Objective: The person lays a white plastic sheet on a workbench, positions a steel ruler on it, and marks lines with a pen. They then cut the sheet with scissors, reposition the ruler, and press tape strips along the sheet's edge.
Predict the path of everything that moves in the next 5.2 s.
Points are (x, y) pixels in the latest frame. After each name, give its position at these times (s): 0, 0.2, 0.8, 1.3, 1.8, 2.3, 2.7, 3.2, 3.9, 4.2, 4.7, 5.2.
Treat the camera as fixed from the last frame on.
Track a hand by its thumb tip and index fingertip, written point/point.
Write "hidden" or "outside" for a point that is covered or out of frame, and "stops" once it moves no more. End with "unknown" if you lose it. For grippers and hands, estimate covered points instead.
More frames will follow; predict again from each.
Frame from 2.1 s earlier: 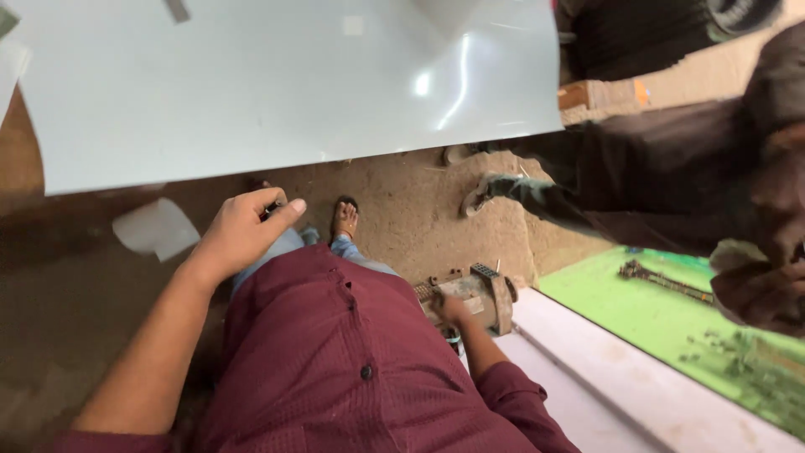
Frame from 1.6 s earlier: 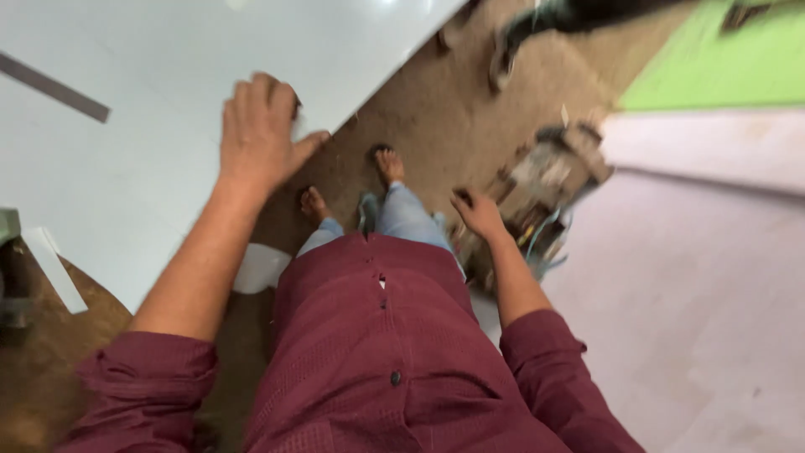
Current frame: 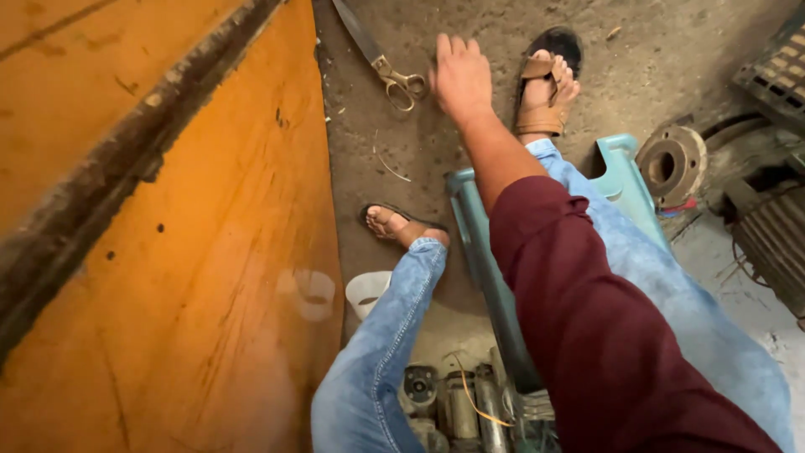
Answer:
brass-handled scissors: (381, 65) (381, 65) (419, 125) outside hidden hidden outside outside outside outside outside outside
right hand: (425, 59)/(433, 41) (411, 72)/(414, 56) (418, 130)/(432, 129) outside unknown

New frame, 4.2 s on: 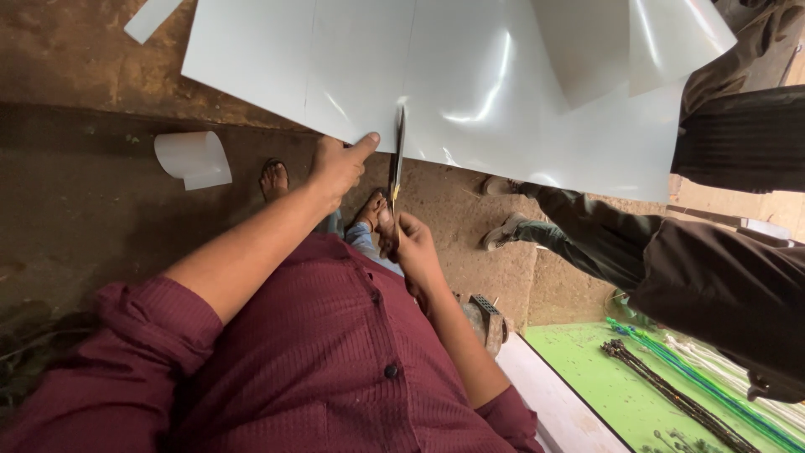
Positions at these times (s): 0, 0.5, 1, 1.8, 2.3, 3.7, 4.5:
white plastic sheet: (428, 76) (431, 78) (433, 74) (421, 71) (401, 52) outside outside
brass-handled scissors: (395, 184) (393, 174) (395, 156) (396, 108) (381, 76) outside outside
left hand: (375, 137)/(367, 149) (373, 144)/(370, 148) (370, 153)/(369, 150) (367, 163)/(369, 156) (348, 150)/(352, 149) (326, 128)/(329, 133) (307, 128)/(310, 133)
right hand: (384, 213)/(382, 234) (379, 201)/(379, 221) (379, 180)/(379, 202) (383, 132)/(378, 156) (362, 90)/(361, 118) outside/(356, 15) outside

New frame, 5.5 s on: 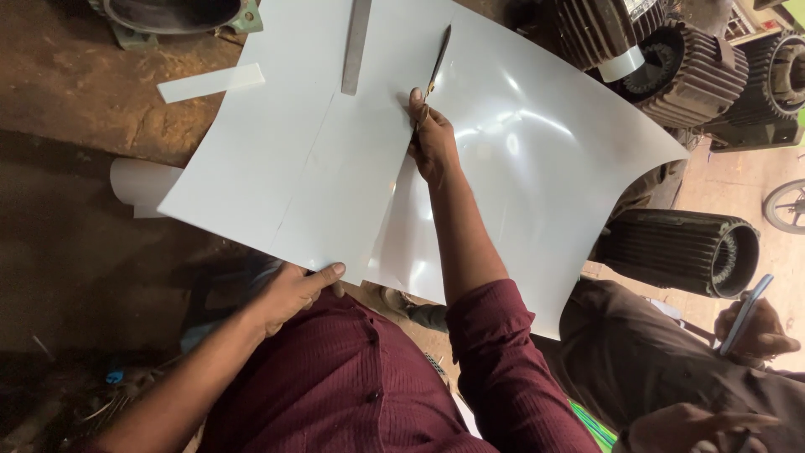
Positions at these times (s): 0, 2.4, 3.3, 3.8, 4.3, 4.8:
white plastic sheet: (390, 151) (330, 100) (366, 121) (419, 104) (401, 107) (397, 118)
steel ruler: (356, 44) (356, 44) (430, 48) (489, 117) (516, 114) (578, 140)
brass-handled scissors: (431, 86) (504, 191) (513, 187) stops
small white plastic strip: (211, 83) (211, 83) (263, 124) (329, 45) (329, 87) (337, 110)
right hand: (414, 82)/(400, 107) (505, 226)/(513, 218) (415, 162)/(426, 155) (459, 202)/(480, 196) (497, 179)/(510, 171) (561, 184)/(570, 173)

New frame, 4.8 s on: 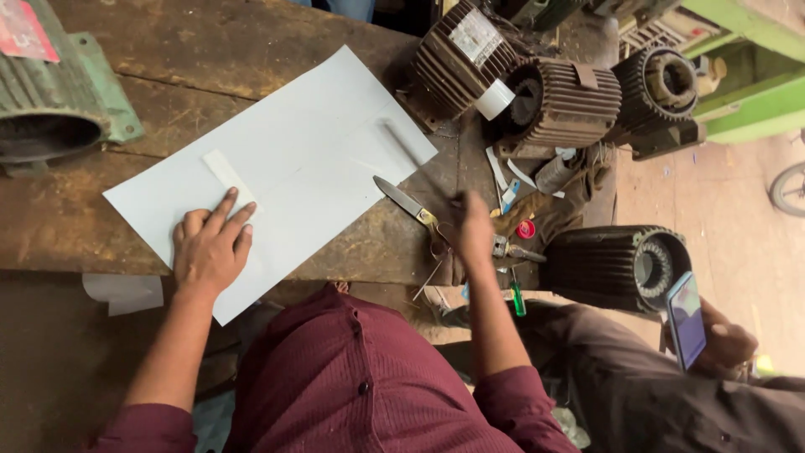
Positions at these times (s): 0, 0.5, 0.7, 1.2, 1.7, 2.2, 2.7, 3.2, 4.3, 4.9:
white plastic sheet: (277, 176) (290, 179) (292, 178) (335, 142) (357, 160) stops
steel ruler: (421, 166) (437, 174) (439, 190) (385, 188) (324, 185) (253, 182) (239, 156) (246, 185) (247, 202) (245, 191)
small white plastic strip: (229, 179) (271, 188) (281, 191) (312, 145) (291, 161) stops
left hand: (247, 229)/(252, 207) (266, 234)/(276, 208) (268, 236)/(283, 211) (286, 181)/(315, 166) (256, 201)/(271, 177) (237, 191)/(231, 153) (247, 178)/(260, 165) (234, 183)/(220, 142) (237, 198)/(223, 149) (239, 183)/(222, 137)
right hand: (450, 209)/(455, 197) (462, 199)/(467, 188) (439, 190)/(456, 182) (464, 179)/(480, 185) (435, 235)/(431, 229) (258, 185)/(243, 162) (237, 211)/(237, 209) (248, 237)/(258, 221) (241, 254)/(266, 232) (241, 251)/(265, 231)

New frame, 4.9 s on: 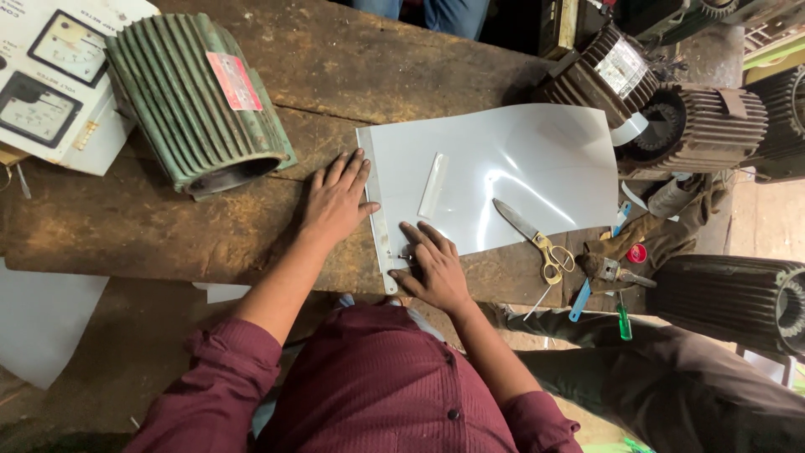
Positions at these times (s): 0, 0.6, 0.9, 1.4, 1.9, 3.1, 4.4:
left hand: (379, 205)/(365, 161) (377, 203)/(363, 160) (375, 207)/(363, 165) (375, 205)/(362, 163) (377, 205)/(363, 164) (377, 207)/(363, 163) (380, 224)/(364, 164)

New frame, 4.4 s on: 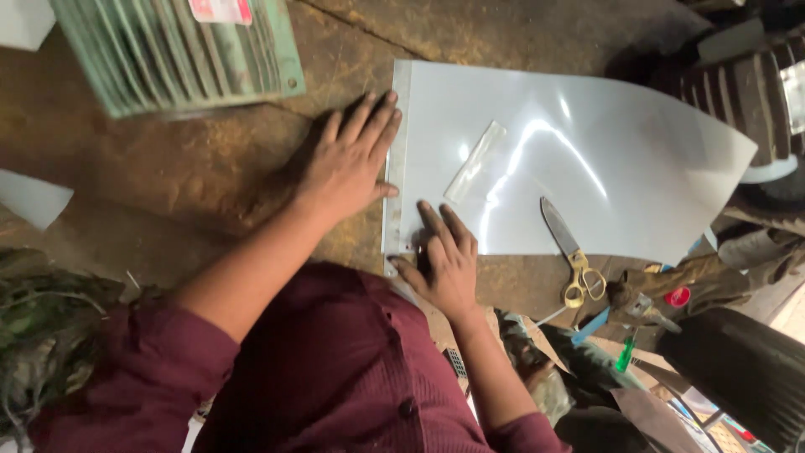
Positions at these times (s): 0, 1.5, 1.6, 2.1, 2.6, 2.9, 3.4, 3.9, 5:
steel ruler: (398, 167) (398, 167) (398, 165) (396, 174) (395, 187) (391, 205) (395, 219) (393, 202) (382, 177)
red-tipped pen: (416, 248) (415, 249) (416, 248) (416, 253) (413, 267) (412, 265) (411, 263) (409, 260) (397, 232)
left hand: (395, 194)/(395, 111) (397, 197)/(396, 112) (397, 197)/(396, 113) (395, 196)/(396, 115) (387, 186)/(401, 124) (401, 148)/(413, 124) (394, 151)/(409, 131) (391, 193)/(391, 127) (385, 192)/(387, 107)
right hand: (395, 258)/(424, 237) (396, 256)/(425, 242) (395, 256)/(425, 242) (400, 260)/(426, 246) (410, 275)/(413, 255) (371, 261)/(378, 228) (368, 286)/(381, 254) (407, 271)/(418, 250) (372, 251)/(388, 233)

